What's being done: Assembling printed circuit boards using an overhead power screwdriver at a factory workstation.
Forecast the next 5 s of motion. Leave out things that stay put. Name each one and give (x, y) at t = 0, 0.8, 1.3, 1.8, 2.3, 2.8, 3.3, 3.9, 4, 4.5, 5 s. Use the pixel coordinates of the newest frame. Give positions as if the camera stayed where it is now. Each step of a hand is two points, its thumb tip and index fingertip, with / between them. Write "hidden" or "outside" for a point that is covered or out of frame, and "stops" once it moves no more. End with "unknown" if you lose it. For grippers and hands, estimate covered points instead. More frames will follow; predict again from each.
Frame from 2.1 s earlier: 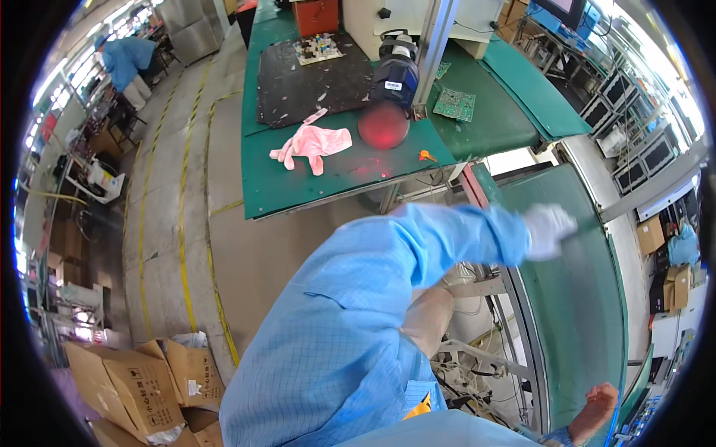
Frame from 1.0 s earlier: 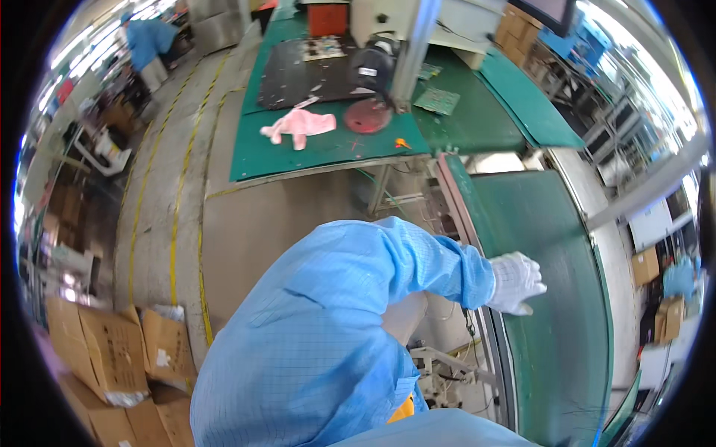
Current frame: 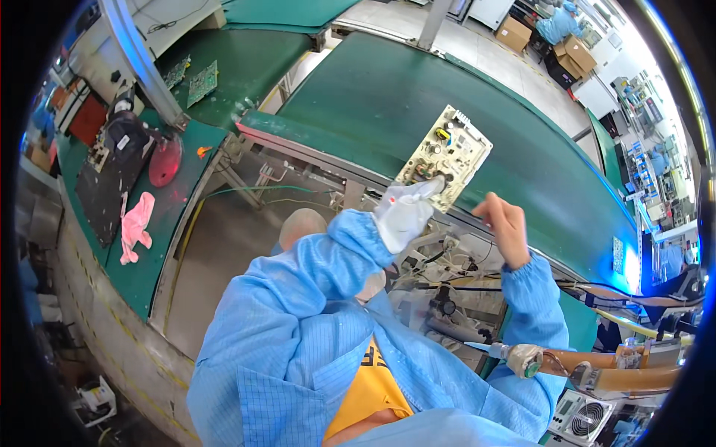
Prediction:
cream and green circuit board: (445, 159) (181, 194) (166, 194) (152, 189) (186, 184) (278, 185) (331, 208) (369, 226) (373, 228) (375, 229) (362, 229)
orange glue dispenser with taped grip and blue nozzle: (552, 362) (583, 277) (575, 255) (570, 248) (569, 248) (549, 216) (534, 211) (497, 192) (499, 196) (506, 193) (506, 177)
left hand: (431, 196)/(447, 181) (174, 205)/(173, 180) (155, 205)/(158, 185) (138, 201)/(144, 187) (173, 194)/(180, 172) (264, 187)/(284, 167) (321, 227)/(333, 184) (357, 254)/(366, 216) (360, 263)/(368, 232) (365, 270)/(371, 244) (336, 264)/(350, 236)
right hand: (495, 196)/(482, 207) (585, 268)/(569, 252) (579, 233)/(562, 229) (578, 230)/(559, 225) (573, 227)/(552, 220) (547, 192)/(519, 187) (531, 188)/(496, 171) (496, 170)/(464, 150) (493, 177)/(461, 159) (512, 177)/(465, 157) (509, 156)/(470, 143)

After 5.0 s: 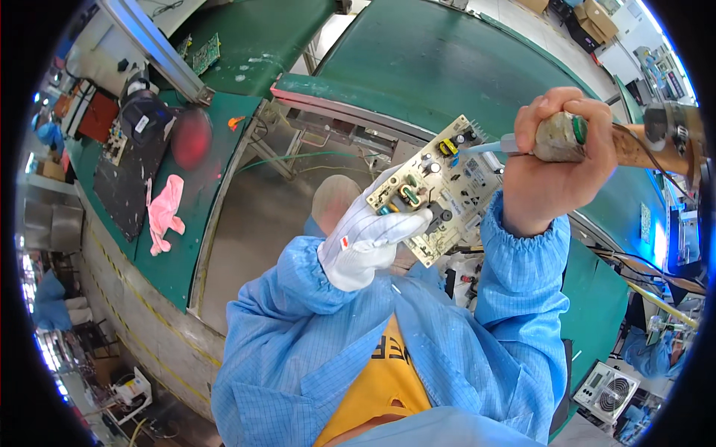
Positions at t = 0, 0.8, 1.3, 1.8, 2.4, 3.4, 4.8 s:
cream and green circuit board: (439, 190) (435, 195) (430, 194) (433, 195) (415, 187) (328, 96) (220, 54)
orange glue dispenser with taped grip and blue nozzle: (600, 142) (598, 138) (596, 139) (601, 139) (598, 150) (621, 167) (614, 316)
left hand: (411, 230)/(427, 198) (404, 240)/(416, 204) (402, 239)/(413, 203) (408, 245)/(404, 199) (402, 229)/(397, 192) (325, 139)/(331, 110) (518, 157)/(520, 116)
right hand: (606, 122)/(569, 105) (610, 122)/(568, 105) (598, 123)/(567, 106) (605, 123)/(571, 106) (604, 138)/(574, 118) (630, 164)/(604, 136) (618, 163)/(609, 167)

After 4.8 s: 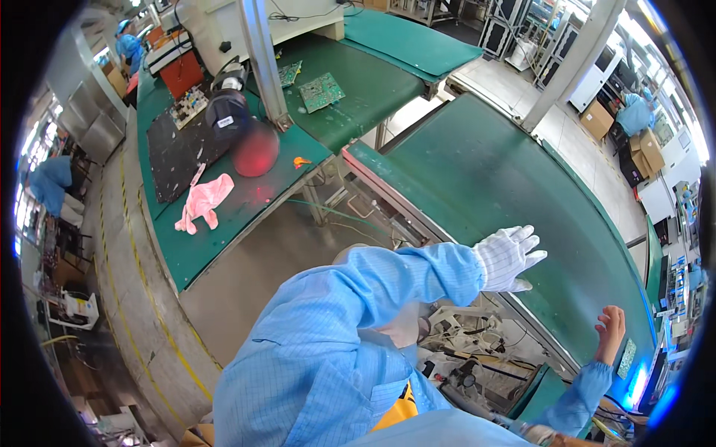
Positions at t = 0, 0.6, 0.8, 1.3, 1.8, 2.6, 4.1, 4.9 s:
cream and green circuit board: (626, 358) (626, 358) (626, 358) (626, 351) (631, 336) (544, 239) (252, 181) (280, 182)
orange glue dispenser with taped grip and blue nozzle: (556, 440) (556, 440) (556, 440) (556, 440) (556, 440) (556, 440) (603, 342) (598, 338)
left hand: (528, 287)/(543, 251) (525, 273)/(536, 242) (525, 277)/(538, 245) (523, 280)/(535, 246) (523, 278)/(532, 245) (529, 250)/(546, 253) (250, 198)/(253, 182) (272, 186)/(283, 170)
right hand: (618, 310)/(608, 312) (610, 352)/(617, 353) (610, 364)/(620, 366) (621, 368)/(623, 367) (627, 345)/(628, 348) (551, 288)/(554, 282) (612, 322)/(598, 311) (612, 319)/(596, 306)

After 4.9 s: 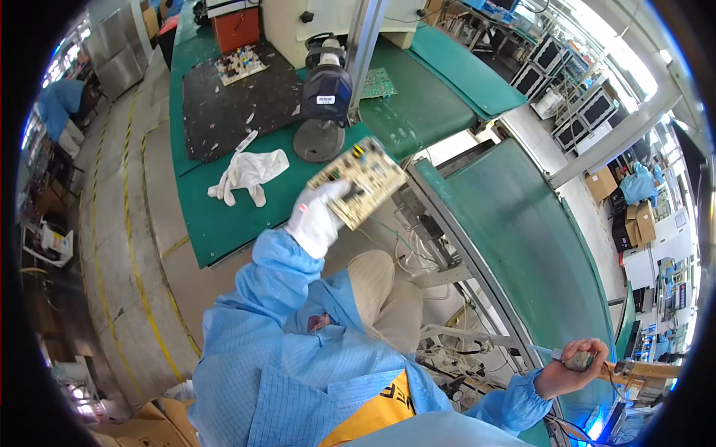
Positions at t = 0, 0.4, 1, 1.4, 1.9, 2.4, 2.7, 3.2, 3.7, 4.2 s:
cream and green circuit board: (358, 182) (472, 247) (501, 302) (502, 306) (502, 322) (502, 320) (497, 316) (492, 319) stops
orange glue dispenser with taped grip and blue nozzle: (597, 365) (600, 340) (593, 333) (594, 331) (589, 339) (594, 340) (600, 335) stops
left hand: (346, 183)/(356, 168) (457, 261)/(468, 230) (483, 318)/(493, 285) (483, 319)/(495, 294) (463, 331)/(482, 336) (459, 329)/(477, 334) (465, 336)/(477, 328) (458, 336)/(474, 319) (451, 333)/(466, 317) (453, 330)/(465, 315)
right hand: (605, 355)/(595, 344) (606, 327)/(594, 318) (605, 326)/(593, 314) (606, 321)/(594, 307) (598, 325)/(589, 314) (604, 332)/(592, 311) (611, 326)/(597, 304) (600, 317)/(593, 305) (609, 322)/(594, 306) (603, 318)/(593, 304)

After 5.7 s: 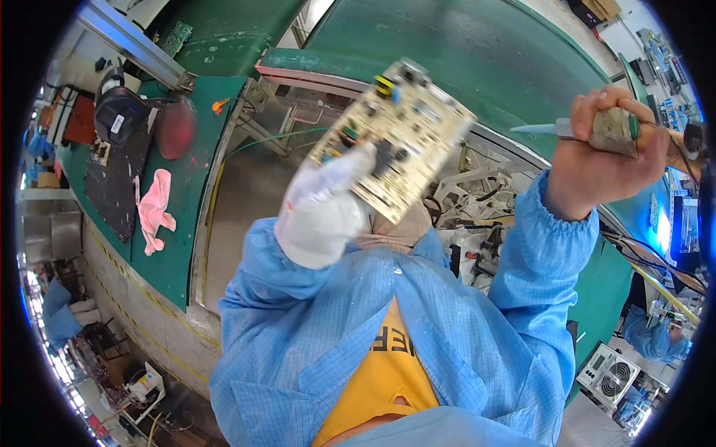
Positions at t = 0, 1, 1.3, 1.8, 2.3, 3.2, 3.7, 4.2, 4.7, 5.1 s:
cream and green circuit board: (394, 140) (214, 27) (195, 33) stops
orange glue dispenser with taped grip and blue nozzle: (643, 140) (647, 190) (650, 188) (638, 88) (637, 51) (636, 47) (640, 54) (638, 52) (634, 45) (635, 65)
left hand: (371, 154)/(386, 115) (214, 42)/(200, 33) (257, 17)/outside (558, 95)/(574, 26) (600, 62)/(586, 13) (606, 64)/(594, 15) (610, 71)/(596, 24) (607, 69)/(588, 24) (614, 66)/(597, 35) (610, 92)/(593, 62)
right hand: (655, 137)/(622, 106) (652, 185)/(628, 166) (653, 180)/(628, 163) (634, 69)/(604, 57) unknown

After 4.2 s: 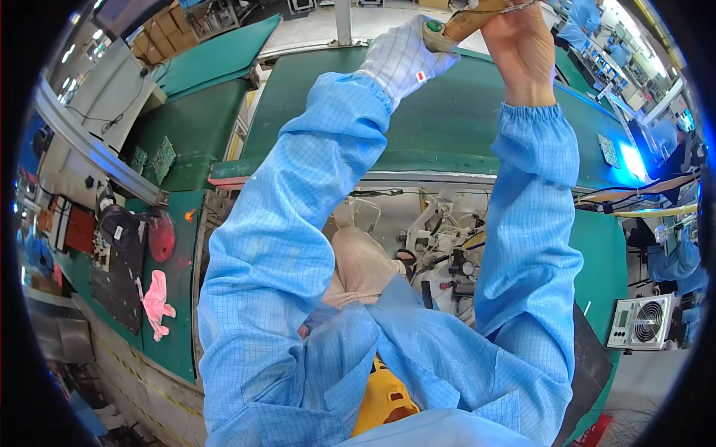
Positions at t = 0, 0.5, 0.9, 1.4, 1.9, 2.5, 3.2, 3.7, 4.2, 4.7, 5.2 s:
orange glue dispenser with taped grip and blue nozzle: (463, 25) (456, 21) (466, 39) (456, 13) (466, 17) (473, 23) (449, 11) (433, 3) (452, 17) (471, 32) (471, 33)
thin pale blue stick: (586, 307) (586, 307) (586, 307) (586, 307) (586, 307) (586, 307) (586, 307) (586, 307) (602, 265) (618, 142) (610, 45)
left hand: (455, 62)/(426, 35) (451, 56)/(431, 40) (461, 81)/(443, 65) (453, 50)/(437, 35) (461, 57)/(439, 39) (468, 56)/(456, 42) (460, 60)/(440, 44) (444, 45)/(437, 31) (476, 55)/(458, 41) (477, 74)/(446, 52) (472, 75)/(444, 54)
right hand: outside outside (532, 3)/outside outside outside outside outside (558, 117)/(555, 119) (587, 307)/(592, 309) (614, 166)/(618, 160) (586, 60)/(588, 53)

